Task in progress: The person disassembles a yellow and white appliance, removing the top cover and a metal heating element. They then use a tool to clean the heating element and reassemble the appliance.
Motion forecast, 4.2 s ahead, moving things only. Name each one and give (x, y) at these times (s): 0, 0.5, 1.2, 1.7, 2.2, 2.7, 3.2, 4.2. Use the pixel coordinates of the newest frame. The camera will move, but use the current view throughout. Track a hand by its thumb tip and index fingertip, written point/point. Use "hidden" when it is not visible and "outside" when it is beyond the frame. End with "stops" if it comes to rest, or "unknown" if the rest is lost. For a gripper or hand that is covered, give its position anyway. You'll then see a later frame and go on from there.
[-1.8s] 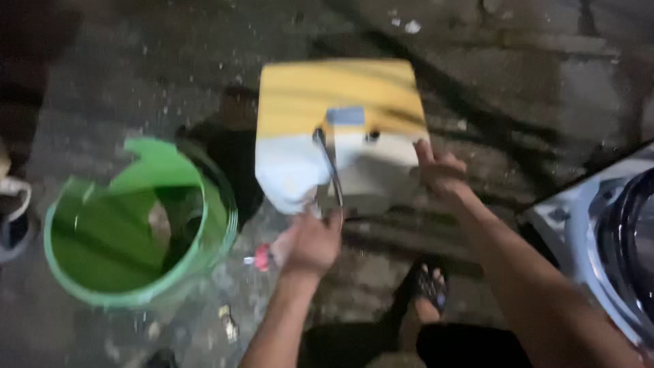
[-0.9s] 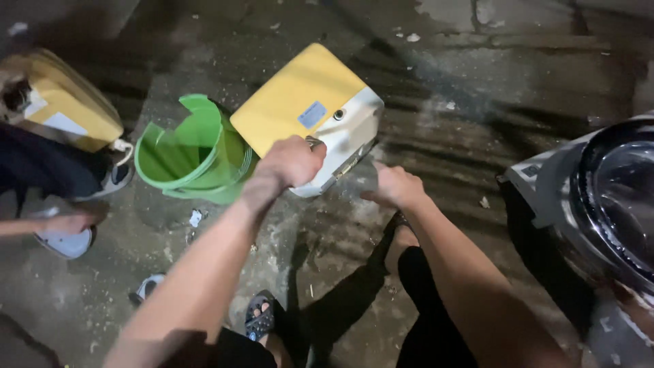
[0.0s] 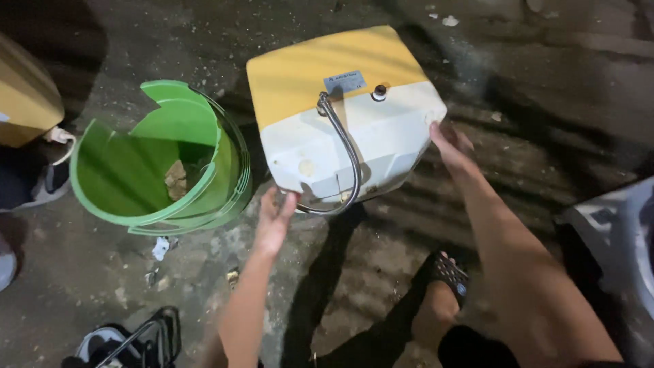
yellow and white water heater: (345, 118) (345, 115) (343, 188) (353, 147) (355, 107) (353, 102) (351, 112) (348, 202)
left hand: (289, 195)/(271, 187) (316, 185)/(263, 160) (274, 210)/(245, 211) (288, 87)/(266, 106) (327, 124)/(273, 108) (323, 95)/(288, 83) (317, 154)/(278, 129) (352, 217)/(287, 166)
right hand: (431, 120)/(446, 133) (410, 130)/(428, 122) (415, 241)/(426, 235) (386, 117)/(458, 112) (382, 126)/(447, 105) (388, 110)/(435, 100) (386, 164)/(440, 141) (407, 207)/(455, 160)

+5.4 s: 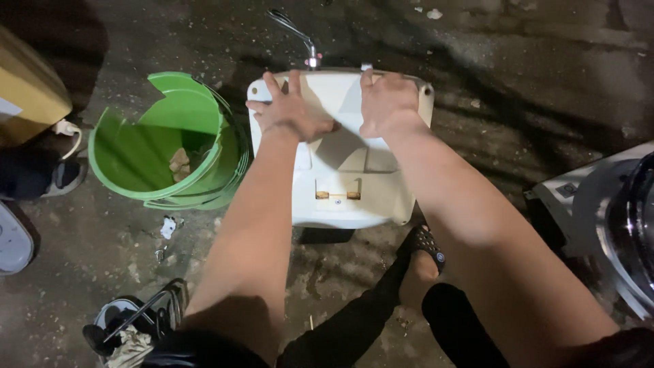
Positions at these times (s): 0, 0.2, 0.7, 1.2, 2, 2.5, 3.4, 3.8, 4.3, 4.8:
yellow and white water heater: (340, 149) (339, 155) (338, 177) (351, 193) (344, 196) (352, 237) (335, 252) (310, 266) (245, 329) (244, 336)
braided metal hose with red valve: (281, 18) (281, 18) (281, 18) (281, 18) (319, 268) (214, 347) outside stops
left hand: (339, 124)/(292, 70) (332, 144)/(291, 88) (292, 209)/(285, 161) outside/(141, 341) (289, 237)/(298, 239) (197, 251)/(231, 283) (202, 317)/(189, 295) (319, 352)/(272, 347) outside outside
right hand: (371, 126)/(367, 69) (368, 135)/(369, 91) (385, 179)/(380, 147) (415, 231)/(430, 171) (397, 177)/(419, 177) (434, 180)/(457, 185) (358, 213)/(383, 180) (330, 222)/(359, 196) (289, 274)/(301, 243) (293, 313)/(321, 250)

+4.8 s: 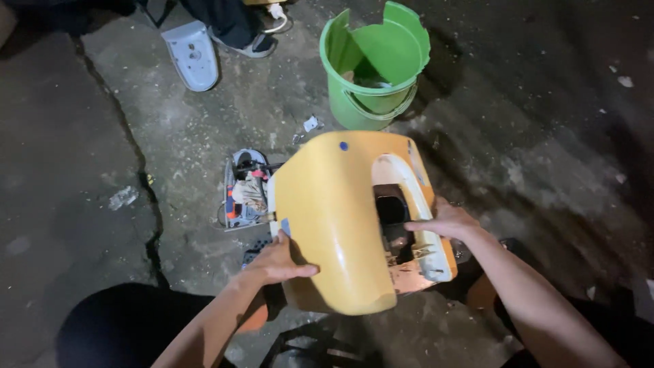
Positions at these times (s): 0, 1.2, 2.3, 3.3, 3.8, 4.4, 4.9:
yellow and white water heater: (358, 221) (359, 215) (372, 210) (365, 205) (365, 198) (361, 180) (359, 181)
left hand: (322, 275)/(280, 234) (278, 210)/(279, 215) (294, 210)/(293, 230) (323, 288)/(309, 216) (313, 262)/(308, 204) (315, 262)/(306, 187) (391, 165)/(381, 171)
right hand: (404, 228)/(438, 202) (397, 215)/(430, 207) (412, 193)/(436, 212) (406, 290)/(435, 234) (399, 275)/(423, 233) (398, 257)/(425, 214) (393, 162)/(391, 128)

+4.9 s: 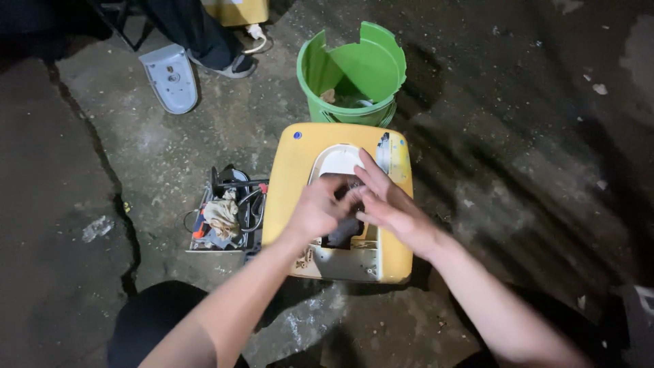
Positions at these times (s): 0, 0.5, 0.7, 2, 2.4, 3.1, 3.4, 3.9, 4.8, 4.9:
metal heating element: (240, 184) (240, 184) (240, 184) (249, 192) (250, 194) (218, 188) (215, 193) (206, 196) (189, 182) (186, 179)
steel wool scrubber: (349, 194) (334, 165) (335, 163) hidden hidden hidden hidden hidden (190, 221) (187, 219)
braided metal hose with red valve: (243, 217) (243, 217) (243, 217) (243, 217) (243, 217) (243, 217) (243, 217) (240, 213) (235, 207) (231, 207)
left hand: (365, 191)/(356, 196) (345, 183)/(333, 175) (343, 182)/(342, 179) (239, 204)/(241, 205) (232, 204)/(239, 204) (206, 189)/(201, 191) (207, 190)/(200, 190) (189, 197)/(182, 192) (198, 229)/(183, 220) (194, 227)/(179, 220)
right hand: (360, 195)/(361, 154) (392, 226)/(397, 190) (394, 218)/(400, 184) (346, 208)/(315, 168) (348, 182)/(325, 141) (345, 170)/(338, 123) (352, 174)/(349, 124) (253, 187)/(241, 162) (231, 188)/(230, 177) (228, 185)/(224, 174)

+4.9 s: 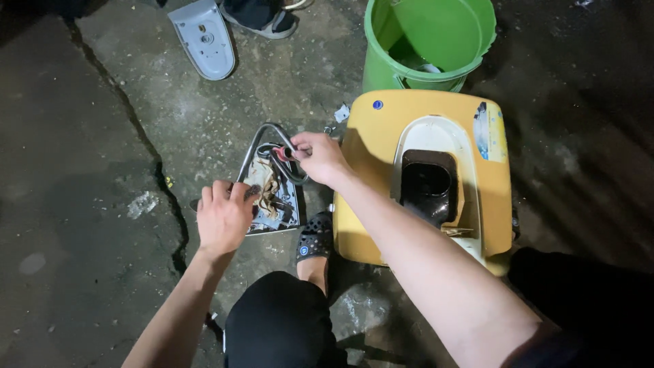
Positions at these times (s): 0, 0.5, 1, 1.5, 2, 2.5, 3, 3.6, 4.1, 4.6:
metal heating element: (257, 147) (261, 157) (260, 165) (261, 172) (266, 177) (280, 178) (272, 177) (273, 177) (282, 153) (410, 99)
steel wool scrubber: (250, 191) (253, 210) (253, 213) (253, 216) (253, 219) (263, 221) (262, 226) (266, 194) (269, 171) (382, 176)
braided metal hose with red valve: (296, 179) (298, 186) (297, 174) (298, 179) (298, 177) (315, 187) (305, 184) (300, 175) (305, 167) (277, 158)
left hand: (258, 201)/(243, 192) (256, 215)/(245, 208) (256, 208)/(250, 218) (252, 208)/(247, 225) (253, 212)/(249, 229) (270, 212)/(271, 225) (271, 214)/(268, 225) (285, 193)/(270, 215) (268, 165)/(273, 173) (395, 187)/(386, 174)
right hand: (296, 155)/(290, 143) (293, 154)/(290, 149) (309, 149)/(306, 144) (287, 184)/(288, 180) (279, 186)/(282, 179) (293, 185)/(299, 175) (279, 184)/(282, 189) (284, 195)/(288, 196) (283, 190)/(282, 192) (434, 164)/(420, 158)

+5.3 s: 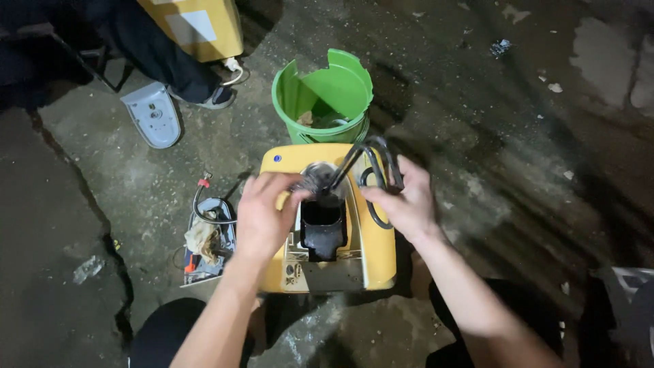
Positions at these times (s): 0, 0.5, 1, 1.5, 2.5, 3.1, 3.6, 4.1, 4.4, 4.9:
metal heating element: (358, 164) (351, 150) (340, 159) (343, 168) (351, 171) (304, 153) (300, 158) (320, 206) (319, 182) (317, 185)
steel wool scrubber: (311, 187) (313, 178) (309, 184) (311, 193) hidden hidden hidden hidden (245, 188) (306, 186)
left hand: (313, 197)/(306, 182) (311, 182)/(309, 175) (303, 183)/(300, 173) (296, 198)/(299, 191) (310, 202)/(306, 186) (269, 193)/(258, 185) (263, 197)/(252, 189) (278, 200)/(279, 196) (262, 182)/(252, 173) (297, 182)/(299, 181)
right hand: (358, 185)/(382, 182) (366, 182)/(379, 181) (348, 190)/(358, 184) (357, 198)/(367, 191) (357, 195)/(375, 198) (354, 254)/(397, 230) (346, 249)/(391, 237) (328, 218)/(346, 207) (332, 195)/(344, 213) (332, 200)/(341, 216)

